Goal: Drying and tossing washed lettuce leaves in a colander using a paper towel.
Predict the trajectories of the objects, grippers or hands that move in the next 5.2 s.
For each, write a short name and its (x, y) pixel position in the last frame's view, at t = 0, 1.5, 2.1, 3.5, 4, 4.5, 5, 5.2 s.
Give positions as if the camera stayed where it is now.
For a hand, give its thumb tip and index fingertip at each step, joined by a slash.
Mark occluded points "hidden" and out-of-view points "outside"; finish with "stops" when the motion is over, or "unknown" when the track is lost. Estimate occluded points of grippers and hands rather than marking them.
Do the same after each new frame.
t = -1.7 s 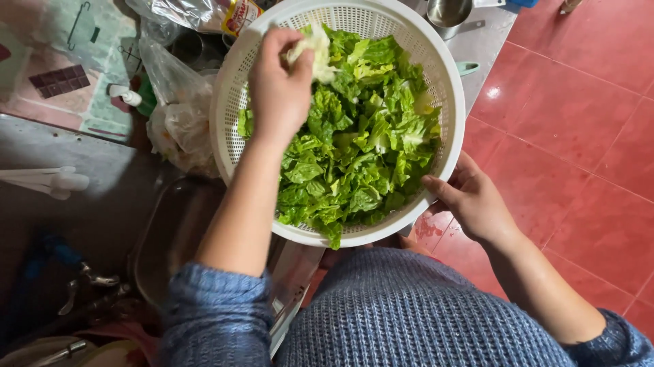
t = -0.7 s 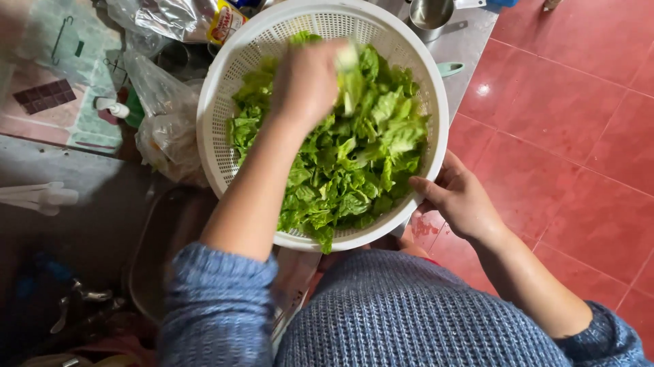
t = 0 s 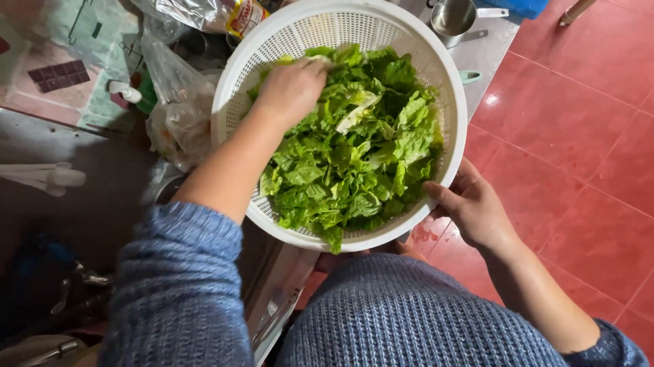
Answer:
chopped green lettuce leaves: (347, 141) (343, 136) (341, 136) (336, 132) (334, 135) (332, 129) stops
crumpled paper towel: (319, 63) (371, 108) (375, 97) (367, 92) (365, 78) (363, 64) (395, 120) (376, 120)
left hand: (317, 79)/(318, 77) (371, 122)/(390, 118) (358, 105)/(377, 102) (366, 109)/(366, 118) (364, 106)/(357, 124) (363, 97)/(365, 93) (376, 142)/(381, 139) (355, 151)/(354, 152)

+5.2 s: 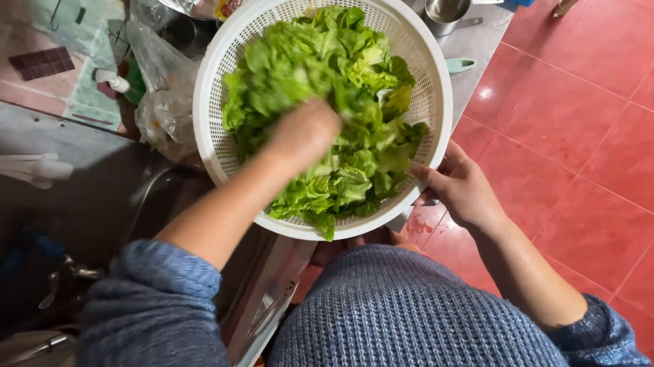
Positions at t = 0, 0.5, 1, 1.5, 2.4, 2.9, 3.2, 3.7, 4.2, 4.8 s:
crumpled paper towel: (367, 108) (320, 110) (320, 116) (369, 142) (373, 74) (303, 113) (301, 108) (368, 103) (343, 115) (332, 134)
left hand: (346, 139)/(345, 140) (328, 148)/(339, 144) (308, 144)/(319, 141) (336, 139)/(343, 132) (342, 96)/(361, 90) (284, 105)/(282, 85) (299, 121)/(299, 99) (359, 117)/(376, 122) (321, 126)/(342, 116) (307, 136)/(334, 130)
right hand: (411, 169)/(417, 149) (410, 169)/(418, 147) (409, 170)/(418, 151) (411, 169)/(418, 150) (408, 169)/(415, 150) (409, 169)/(414, 152) (410, 169)/(415, 153) (418, 169)/(417, 155) (419, 170)/(417, 155) (426, 165)/(424, 151)

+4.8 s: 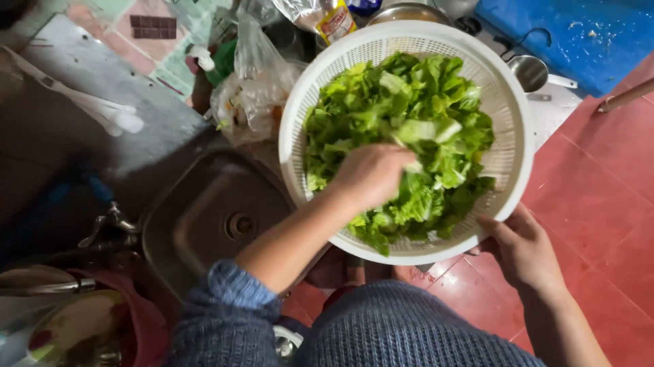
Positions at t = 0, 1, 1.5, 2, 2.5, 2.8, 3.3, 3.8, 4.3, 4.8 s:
white plastic colander: (406, 143) (428, 143) (417, 143) (413, 141) (413, 140) (413, 140) (413, 140) (413, 140) (405, 144) (419, 138)
chopped green lettuce leaves: (399, 146) (412, 150) (407, 146) (409, 142) (433, 150) (415, 142) (429, 148) (432, 148) (400, 141) (410, 136)
crumpled paper towel: (411, 163) (197, 98) hidden hidden hidden hidden hidden hidden hidden hidden
left hand: (388, 159)/(413, 160) (188, 95)/(180, 90) (224, 98)/(227, 85) (381, 188)/(392, 124) (448, 180)/(414, 90) (441, 215)/(461, 141) (431, 116)/(414, 77) (454, 134)/(412, 69) (416, 163)/(435, 135) (496, 140)/(474, 65)
right hand: (485, 217)/(484, 202) (507, 202)/(505, 197) (531, 217)/(554, 202) (494, 203)/(516, 182) (552, 222)/(555, 190) (564, 238)/(553, 190) (544, 220)/(521, 204) (557, 194)/(533, 177) (499, 192)/(488, 181) (511, 179)/(497, 170)

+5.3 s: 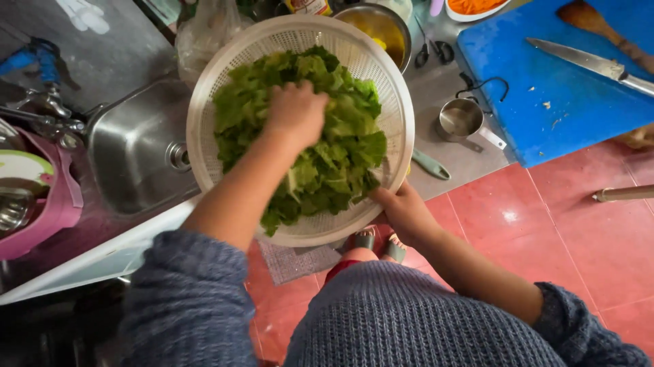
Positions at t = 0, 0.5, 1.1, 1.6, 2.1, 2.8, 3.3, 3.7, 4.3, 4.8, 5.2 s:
white plastic colander: (300, 131) (300, 127) (298, 127) (296, 125) (290, 123) (289, 126) (274, 132) (274, 132) (281, 133) (267, 137) (275, 131)
chopped green lettuce leaves: (301, 135) (304, 135) (300, 146) (296, 148) (296, 142) (290, 143) (281, 147) (281, 153) (288, 138) (282, 129) hidden
left hand: (318, 115)/(322, 109) (354, 123)/(334, 71) (273, 117)/(305, 93) (295, 92)/(283, 55) (299, 96)/(283, 46) (306, 78)/(305, 82) (327, 93)/(324, 96) (289, 104)/(304, 92) (260, 128)/(265, 102) (279, 157)/(243, 120) unknown
right hand: (368, 187)/(369, 178) (368, 187)/(368, 183) (369, 190)/(366, 186) (369, 181)/(374, 163) (363, 171)/(381, 133) (362, 171)/(372, 149) (350, 132)/(368, 74) (318, 102)/(309, 95) (336, 114)/(318, 107) (364, 141)/(380, 73) (533, 124)/(524, 119)

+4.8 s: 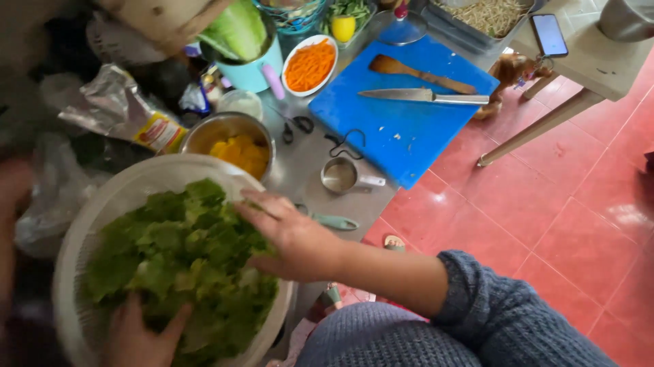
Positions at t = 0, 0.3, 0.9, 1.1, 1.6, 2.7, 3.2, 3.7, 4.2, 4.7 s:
white plastic colander: (174, 270) (179, 262) (190, 247) (190, 247) (190, 247) (190, 247) (186, 271) (174, 261) (183, 260) (186, 261)
chopped green lettuce leaves: (179, 270) hidden hidden hidden hidden (218, 209) (192, 256) (175, 262) (182, 272) (189, 275)
right hand: (254, 263)/(239, 202) (382, 188)/(375, 185) (546, 111)/(572, 118) (563, 85)/(579, 89) (523, 70)/(529, 82) (442, 78)/(443, 87) (240, 196)/(227, 154) (267, 170)/(257, 158) (277, 176)/(263, 163) (274, 180)/(262, 166)

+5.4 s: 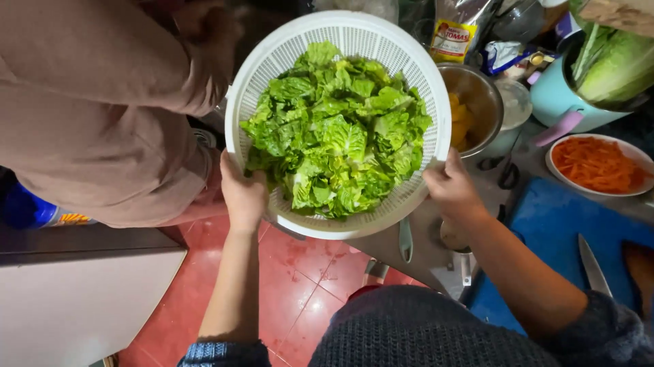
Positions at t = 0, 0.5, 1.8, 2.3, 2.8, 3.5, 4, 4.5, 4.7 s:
white plastic colander: (338, 124) (341, 121) (351, 118) (348, 119) (350, 118) (349, 116) (353, 118) stops
chopped green lettuce leaves: (337, 133) (346, 129) (345, 132) (344, 136) (352, 129) (347, 125) stops
left hand: (259, 173)/(228, 146) (335, 111)/(288, 74) (349, 91)/(365, 67) (346, 72)/(343, 39) (349, 123)/(324, 89) (321, 57)/(322, 39) (321, 53)/(330, 32) (306, 121)/(286, 79) (343, 166)/(327, 103)
right hand: (431, 172)/(433, 152) (428, 165)/(431, 149) (425, 162)/(429, 140) (421, 165)/(428, 143) (422, 164)/(432, 135) (422, 161)/(431, 137) (423, 161)/(430, 136) (423, 163)/(430, 136) (429, 161)/(438, 139)

